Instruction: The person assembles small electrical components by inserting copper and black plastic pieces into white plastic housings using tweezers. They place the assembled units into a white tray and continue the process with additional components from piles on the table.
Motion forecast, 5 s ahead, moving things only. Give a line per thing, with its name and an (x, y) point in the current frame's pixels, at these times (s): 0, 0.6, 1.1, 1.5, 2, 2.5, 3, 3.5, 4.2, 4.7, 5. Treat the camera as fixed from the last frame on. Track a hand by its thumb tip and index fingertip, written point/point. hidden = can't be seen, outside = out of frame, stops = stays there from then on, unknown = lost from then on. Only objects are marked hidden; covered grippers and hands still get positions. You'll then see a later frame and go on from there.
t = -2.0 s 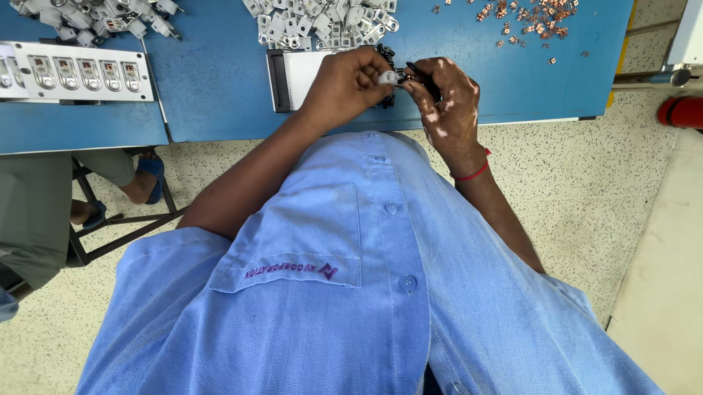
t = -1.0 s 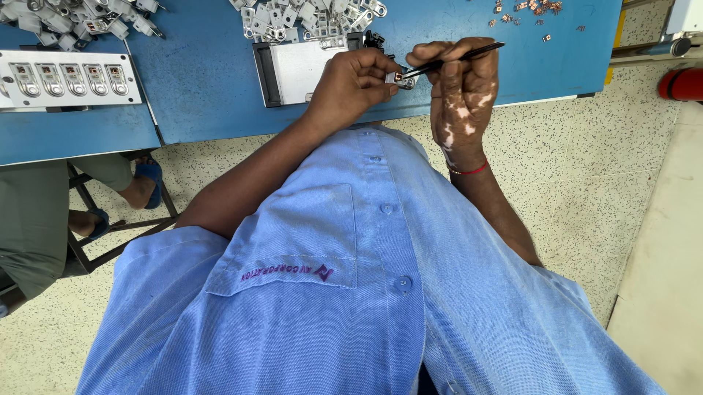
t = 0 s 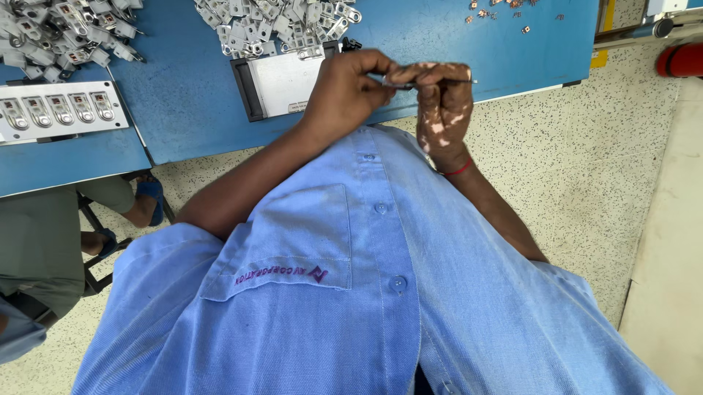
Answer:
black tweezers: (431, 83) (470, 14) (473, 19) (412, 75) (440, 48) (484, 8) (429, 59) (366, 96) (492, 89) (501, 26) (495, 38)
white plastic housing: (389, 82) (385, 28) (386, 34) stops
small black plastic piece: hidden hidden hidden (389, 75) (406, 74) (424, 73) stops
small black plastic piece: hidden hidden hidden hidden hidden hidden hidden (363, 75) (417, 77) (452, 78) (452, 78)
left hand: (389, 92)/(395, 77) (370, 55)/(372, 54) (373, 100)/(372, 87) (384, 81)/(380, 77) (366, 106)/(364, 95) (363, 90)/(364, 80) (374, 84)/(377, 76) (360, 82)/(366, 79) (376, 132)/(376, 128) (368, 106)/(372, 106) (364, 105)/(371, 106)
right hand: (425, 79)/(422, 74) (461, 25)/(476, 17) (461, 31)/(465, 31) (385, 80)/(404, 64) (423, 46)/(431, 45) (476, 12)/outside (412, 64)/(421, 50) (345, 104)/(353, 90) (486, 87)/(493, 92) (496, 31)/(511, 18) (481, 39)/(490, 39)

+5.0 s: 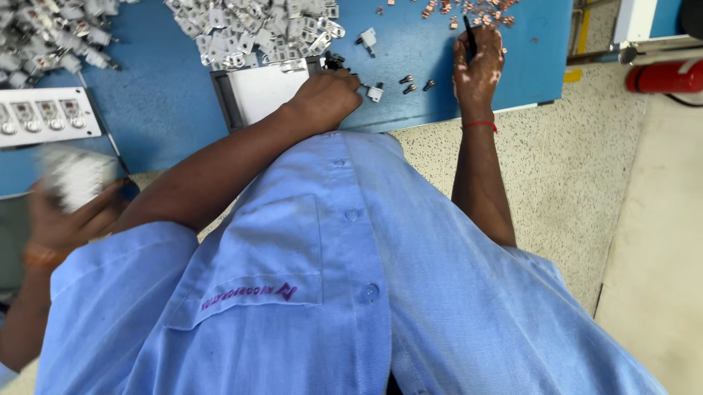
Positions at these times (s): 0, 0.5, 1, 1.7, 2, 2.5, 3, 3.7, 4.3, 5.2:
black tweezers: (470, 37) (470, 51) (461, 53) (454, 61) (446, 59) (453, 69) (450, 72) (389, 89) (389, 122) (379, 73)
white five-slot tray: (77, 178) (77, 178) (154, 111) (246, 100) (266, 90) (280, 87) stops
left hand: (340, 104)/(348, 105) (249, 90)/(215, 51) (176, 99)/(136, 87) (260, 113)/(262, 107) (267, 109)/(277, 105) (354, 83)/(356, 80) (360, 68)/(371, 60) (362, 100)/(353, 82) unknown
right hand: (457, 38)/(466, 39) (450, 49)/(458, 59) (443, 51)/(449, 59) (435, 62)/(441, 68) (429, 60)/(436, 67) (433, 67)/(447, 61) (428, 69)/(444, 60) (366, 101)/(378, 80) (372, 135)/(376, 131) (370, 70)/(369, 63)

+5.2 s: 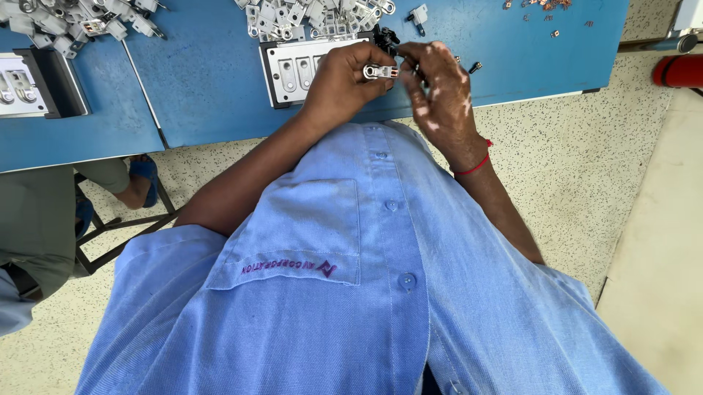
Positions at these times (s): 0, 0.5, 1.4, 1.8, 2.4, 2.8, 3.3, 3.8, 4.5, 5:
black tweezers: (415, 68) (440, 62) (430, 62) (444, 76) (349, 56) (354, 64) (358, 50) (455, 51) (401, 64) (419, 35)
white plastic housing: (420, 15) (420, 15) (420, 15) (384, 32) (320, 62) (320, 65) (340, 67) (314, 70) stops
white plastic housing: hidden hidden (421, 73) (432, 82) (338, 73) (337, 66) (357, 69) (331, 68) stops
white plastic housing: (380, 72) (380, 76) (362, 70) (353, 67) stops
small black plastic piece: (452, 75) (452, 75) (452, 75) (452, 75) (452, 75) (452, 75) (452, 75) (427, 71) (376, 61) hidden
left hand: (390, 83)/(392, 67) (393, 86)/(396, 65) (377, 61)/(374, 36) (428, 24)/(430, 6) (328, 73)/(322, 50) (328, 72)/(325, 49) (334, 68)/(328, 38) (299, 15)/(301, 2) (369, 74)/(370, 55) (366, 74)/(366, 56)
right hand: (407, 65)/(406, 57) (432, 64)/(433, 58) (416, 74)/(441, 60) (439, 83)/(447, 78) (350, 61)/(352, 48) (353, 56)/(348, 48) (354, 46)/(351, 36) (454, 60)/(462, 58) (376, 60)/(387, 54) (414, 37)/(414, 19)

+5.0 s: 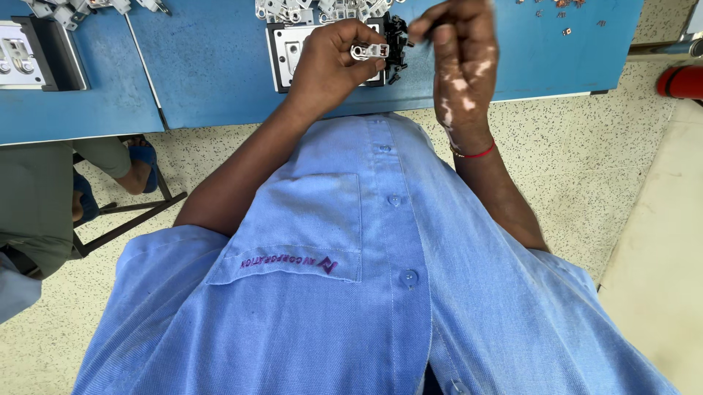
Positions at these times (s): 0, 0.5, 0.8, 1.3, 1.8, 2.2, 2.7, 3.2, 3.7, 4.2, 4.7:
black tweezers: (442, 24) (439, 29) (435, 45) (484, 56) (469, 52) (431, 41) (434, 34) (434, 39) (458, 51) (533, 49) (513, 42)
white five-slot tray: (325, 56) (325, 56) (325, 56) (325, 56) (325, 56) (325, 56) (325, 56) (325, 56) (325, 56) (323, 53) (191, 61)
white plastic housing: (332, 57) (332, 57) (332, 57) (332, 57) (332, 57) (332, 57) (332, 57) (332, 57) (332, 57) (326, 52) (195, 61)
white plastic housing: (349, 56) (349, 56) (349, 56) (349, 56) (349, 56) (349, 56) (349, 56) (349, 56) (349, 56) (346, 51) (216, 62)
white plastic housing: (369, 56) (369, 56) (369, 56) (369, 56) (369, 56) (369, 56) (369, 56) (369, 56) (369, 56) (366, 50) (237, 62)
white plastic housing: (370, 52) (369, 52) (339, 64) (316, 55) (308, 54) (308, 54) (308, 54) (308, 54) (308, 54) (305, 54) (171, 55)
white plastic housing: hidden hidden hidden hidden hidden (367, 49) (376, 61) (379, 61) (293, 40) (293, 54) (163, 55)
small black plastic piece: (471, 58) (471, 58) (471, 58) (471, 58) (441, 49) (412, 40) hidden hidden hidden hidden hidden
left hand: (381, 64)/(382, 45) (387, 61)/(388, 44) (352, 75)/(359, 53) (324, 63)/(315, 38) (329, 10)/outside (370, 60)/(375, 37) (380, 74)/(386, 50) (385, 70)/(393, 48) (308, 53)/(296, 24) (319, 72)/(302, 24) (185, 88)/(195, 31)
right hand: (436, 26)/(436, 7) (432, 36)/(435, 25) (431, 52)/(427, 45) (478, 62)/(485, 61) (459, 58)/(464, 58) (409, 47)/(416, 44) (433, 33)/(425, 29) (430, 41)/(426, 37) (444, 52)/(434, 50) (526, 52)/(517, 47) (499, 54)/(526, 48)

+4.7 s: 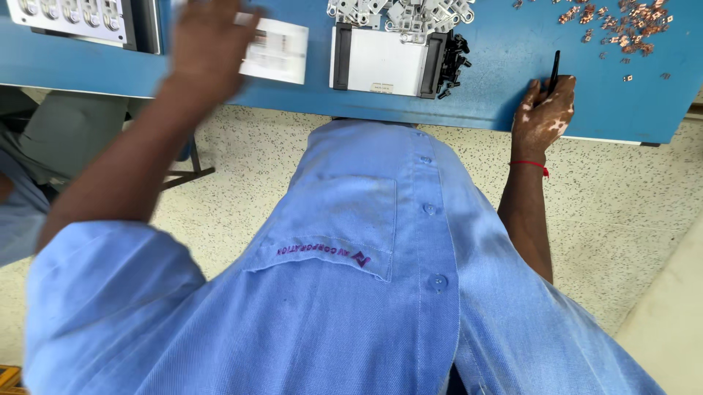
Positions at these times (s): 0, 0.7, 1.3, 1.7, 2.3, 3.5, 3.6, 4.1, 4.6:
black tweezers: (554, 74) (546, 77) (478, 70) (523, 86) hidden (546, 70) (542, 66) (538, 62) (544, 66)
white five-slot tray: (255, 46) (136, 25) (136, 25) (136, 25) (136, 25) hidden hidden hidden hidden
white plastic housing: (257, 46) (141, 26) (141, 26) (141, 26) (141, 26) hidden hidden hidden hidden
white plastic housing: (275, 50) (162, 30) (162, 30) (162, 30) (162, 30) hidden hidden hidden hidden
white plastic housing: (292, 54) (182, 33) (182, 33) (182, 33) (182, 33) hidden hidden hidden hidden
white plastic housing: (242, 36) (119, 22) (119, 22) (119, 22) (119, 22) hidden hidden hidden hidden
white plastic housing: (233, 36) (96, 18) (96, 18) (96, 18) (96, 18) hidden hidden hidden hidden
small copper contact: hidden hidden hidden hidden hidden (514, 74) (514, 74) (505, 79) (495, 83)
left hand: (236, 72)/(257, 20) (351, 57)/(358, 34) (416, 58)/(416, 41) (428, 44)/(433, 35) (440, 85)/(459, 73) (450, 74)/(454, 71) (449, 74)/(453, 70) (443, 73)/(449, 68) (447, 68)/(451, 64)
right hand: (538, 83)/(565, 81) (536, 73)/(531, 84) (469, 72)/(474, 75) (519, 92)/(523, 92) unknown

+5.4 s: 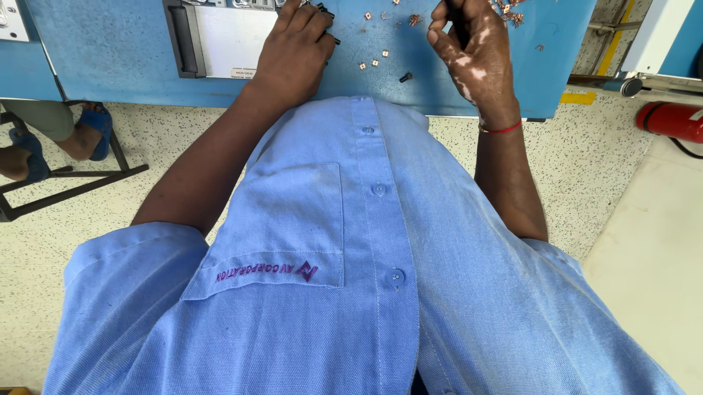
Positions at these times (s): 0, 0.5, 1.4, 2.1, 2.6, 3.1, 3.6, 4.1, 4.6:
black tweezers: (457, 22) (381, 40) (408, 34) (419, 42) (408, 56) (398, 15) (426, 30) (406, 46) (393, 59)
small black plastic piece: hidden (334, 32) (381, 49) (392, 52) (388, 61) (398, 49) stops
small black plastic piece: hidden hidden hidden hidden hidden hidden (363, 32) (381, 41) (384, 82)
left hand: (319, 51)/(323, 47) (336, 40)/(341, 24) (371, 48)/(371, 42) (388, 59)/(380, 50) (386, 68)/(377, 56) (334, 41)/(344, 35) (359, 24)/(369, 23) (374, 40)/(377, 33) (333, 51)/(335, 43)
right hand: (422, 35)/(432, 7) (384, 53)/(390, 42) (386, 50)/(395, 45) (398, 53)/(404, 47) (390, 63)/(399, 62) (403, 26)/(408, 13) (408, 38)/(412, 37) (385, 46)/(393, 27) (390, 73)/(390, 61)

